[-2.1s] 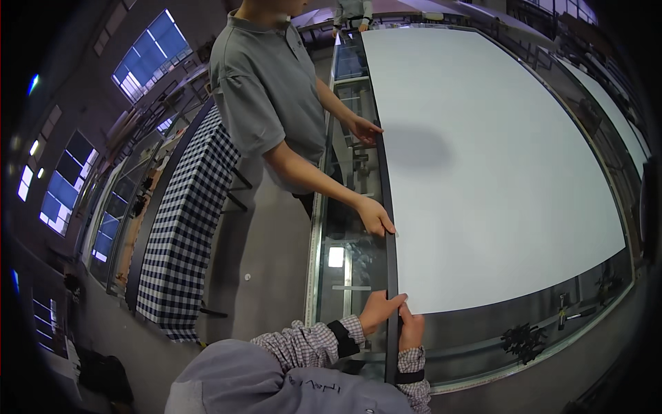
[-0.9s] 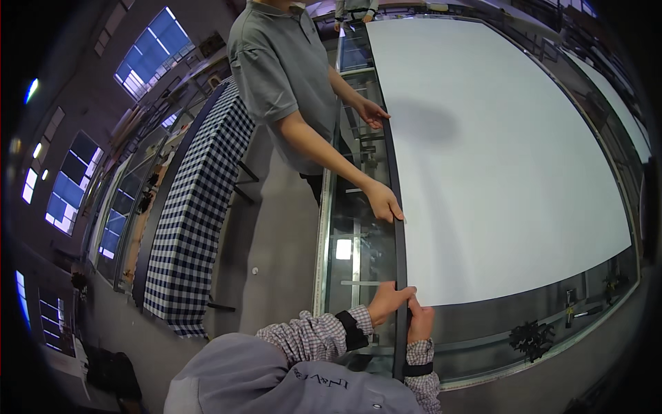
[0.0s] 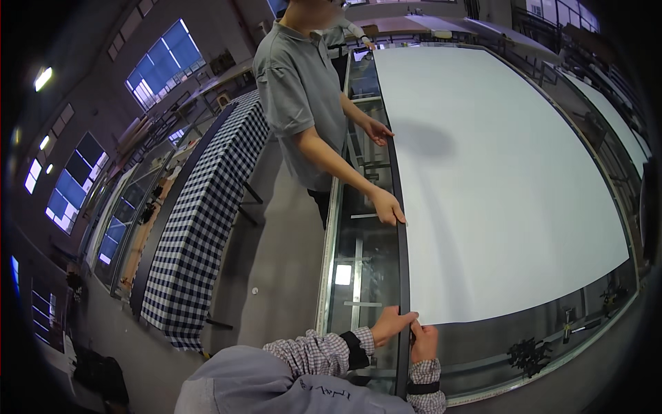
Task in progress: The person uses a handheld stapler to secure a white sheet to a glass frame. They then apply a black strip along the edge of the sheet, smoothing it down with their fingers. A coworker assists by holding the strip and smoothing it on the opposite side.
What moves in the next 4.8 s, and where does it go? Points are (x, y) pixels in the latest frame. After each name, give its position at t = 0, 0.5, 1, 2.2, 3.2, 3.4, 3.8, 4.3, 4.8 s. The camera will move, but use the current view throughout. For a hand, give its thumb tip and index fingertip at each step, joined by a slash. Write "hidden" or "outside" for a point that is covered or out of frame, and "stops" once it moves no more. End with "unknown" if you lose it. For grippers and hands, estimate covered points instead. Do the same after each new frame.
long dark rail: (398, 191) (398, 194) (397, 190) (399, 196) (398, 204) (398, 206) (391, 200) (387, 194) (390, 203)
large white sheet: (496, 168) (493, 167) (492, 163) (501, 167) (494, 171) (494, 173) (490, 165) (484, 160) (486, 167)
left hand: (416, 314)/(412, 319) (416, 314)/(412, 319) (417, 314)/(414, 318) (418, 328)/(415, 332) (420, 343)/(418, 349) (418, 342)/(417, 348) (414, 329)/(410, 335) (410, 322)/(407, 329) (409, 322)/(407, 326)
right hand: (414, 320)/(410, 324) (415, 320)/(410, 327) (415, 319)/(411, 327) (416, 333)/(413, 340) (417, 349)/(414, 353) (416, 348)/(414, 353) (410, 333)/(407, 341) (408, 326)/(406, 335) (409, 325)/(406, 335)

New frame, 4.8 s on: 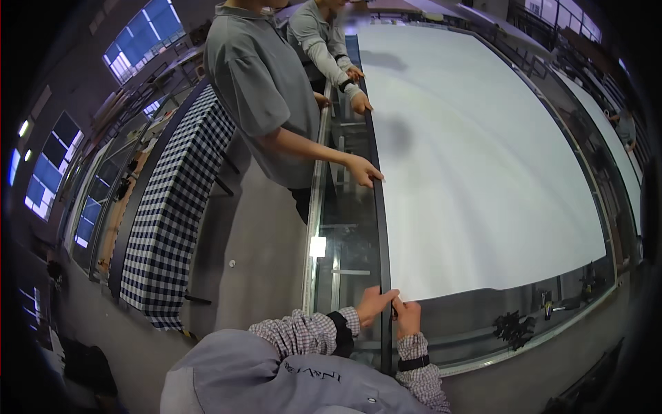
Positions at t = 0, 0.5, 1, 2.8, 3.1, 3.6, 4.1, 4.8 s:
long dark rail: (376, 171) (374, 165) (373, 189) (379, 165) (376, 163) (377, 150) (374, 152) (371, 145)
large white sheet: (476, 143) (475, 149) (479, 185) (488, 159) (487, 156) (485, 145) (480, 147) (480, 148)
left hand: (395, 292)/(393, 296) (394, 289)/(392, 293) (392, 300)/(389, 306) (393, 276)/(389, 283) (390, 279)/(389, 286) (391, 258)/(391, 259) (389, 261)/(388, 262) (386, 262)/(386, 266)
right hand: (395, 295)/(393, 305) (393, 294)/(389, 303) (385, 306)/(381, 317) (391, 281)/(386, 291) (390, 284)/(386, 295) (387, 273)/(384, 281) (384, 275)/(381, 284) (384, 278)/(379, 285)

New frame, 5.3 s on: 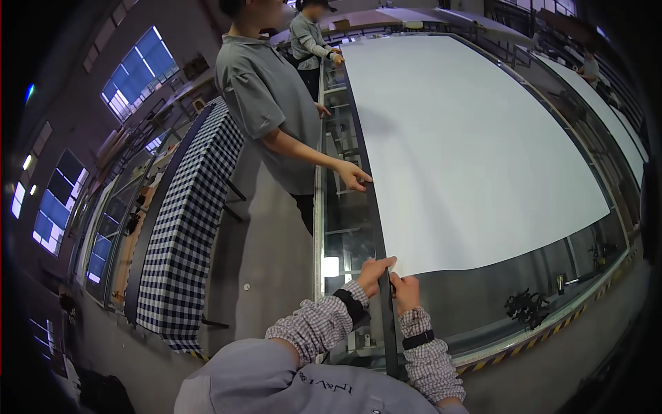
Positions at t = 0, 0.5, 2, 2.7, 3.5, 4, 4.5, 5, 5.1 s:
long dark rail: (363, 150) (361, 145) (360, 162) (352, 144) (352, 163) (348, 174) (358, 170) (361, 206) (361, 204)
large white sheet: (468, 137) (462, 133) (472, 155) (456, 128) (422, 145) (425, 142) (458, 151) (461, 210) (463, 209)
left hand: (393, 257)/(393, 261) (388, 241)/(388, 245) (384, 271)/(385, 277) (372, 243)/(372, 245) (400, 273)/(395, 276) (387, 281)/(383, 281) (386, 284)/(386, 285) (381, 281)/(375, 283) (379, 281)/(376, 283)
right hand: (393, 274)/(390, 282) (386, 257)/(384, 263) (384, 286)/(381, 295) (372, 251)/(370, 253) (397, 282)/(392, 289) (389, 292)/(386, 298) (387, 293)/(383, 295) (383, 291)/(379, 300) (383, 291)/(378, 300)

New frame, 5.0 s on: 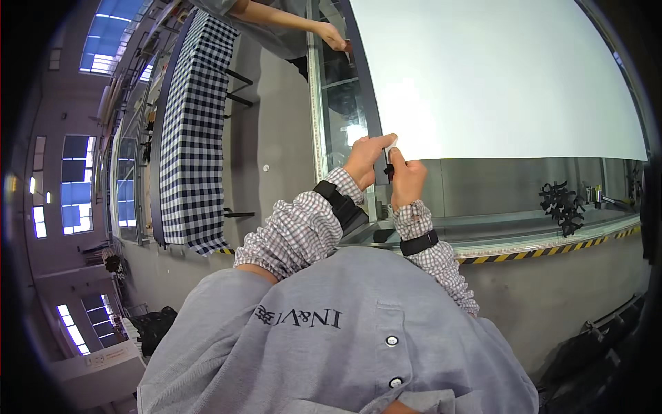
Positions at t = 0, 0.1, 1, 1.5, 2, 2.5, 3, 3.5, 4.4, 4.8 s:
long dark rail: (357, 50) (357, 48) (354, 63) (359, 64) (359, 58) (358, 57) (358, 56) (352, 45) (345, 21) (346, 25)
large white sheet: (486, 57) (489, 57) (473, 71) (455, 84) (431, 73) (425, 59) (421, 55) (461, 34) (505, 23) (509, 19)
small black end cap: (389, 170) (389, 169) (381, 164) (390, 172) (386, 167) (387, 171) (384, 174) (380, 171) (369, 158) (351, 159)
left hand: (391, 137)/(386, 140) (389, 137)/(387, 140) (372, 126)/(385, 136) (384, 136)/(383, 143) (382, 132)/(376, 140) (382, 139)/(373, 144) (382, 140)/(382, 150) (380, 141)/(369, 147) (369, 135)/(363, 141) (353, 138)/(345, 142)
right hand: (393, 149)/(390, 159) (393, 149)/(388, 160) (387, 157)/(385, 163) (388, 175)/(393, 172) (381, 171)/(387, 169) (384, 173)/(391, 170) (384, 178)/(380, 169) (379, 173)/(370, 172) (573, 219)/(572, 225) (603, 190)/(605, 184)

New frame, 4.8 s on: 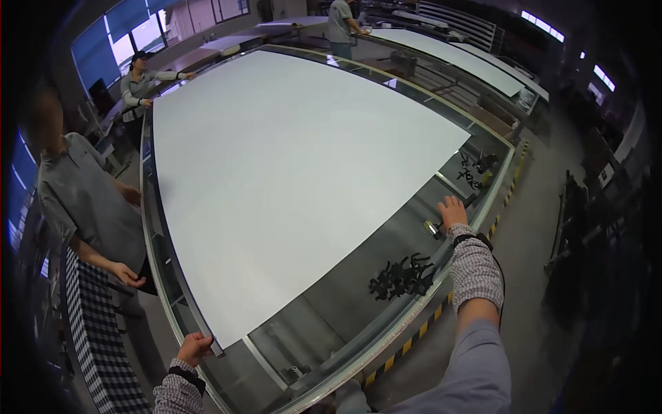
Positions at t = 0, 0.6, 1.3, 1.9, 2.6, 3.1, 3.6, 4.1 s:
long dark rail: (169, 243) (172, 254) (165, 265) (166, 272) (162, 272) (161, 270) (153, 245) (150, 245)
large white sheet: (284, 160) (260, 212) (201, 252) (201, 251) (201, 251) (195, 250) (219, 196) (226, 202)
yellow and black mallet: (440, 226) (391, 258) (240, 382) (240, 392) (237, 385) (221, 366) (265, 376) (268, 352)
small black end cap: (220, 354) (227, 350) (229, 349) (228, 347) (219, 339) (216, 338) (224, 341) (226, 340)
left hand: (212, 337)/(208, 342) (216, 329)/(214, 335) (214, 325)/(215, 331) (211, 322)/(212, 327) (204, 317)/(208, 320) (200, 315)/(204, 318) (213, 321)/(214, 325) (220, 331)/(219, 323)
right hand: (447, 212)/(445, 206) (396, 274)/(400, 276) (241, 391)/(239, 382) (242, 390)/(230, 382) (226, 374)/(216, 371) (225, 369)/(216, 368) (259, 381)/(266, 384) (276, 359)/(281, 353)

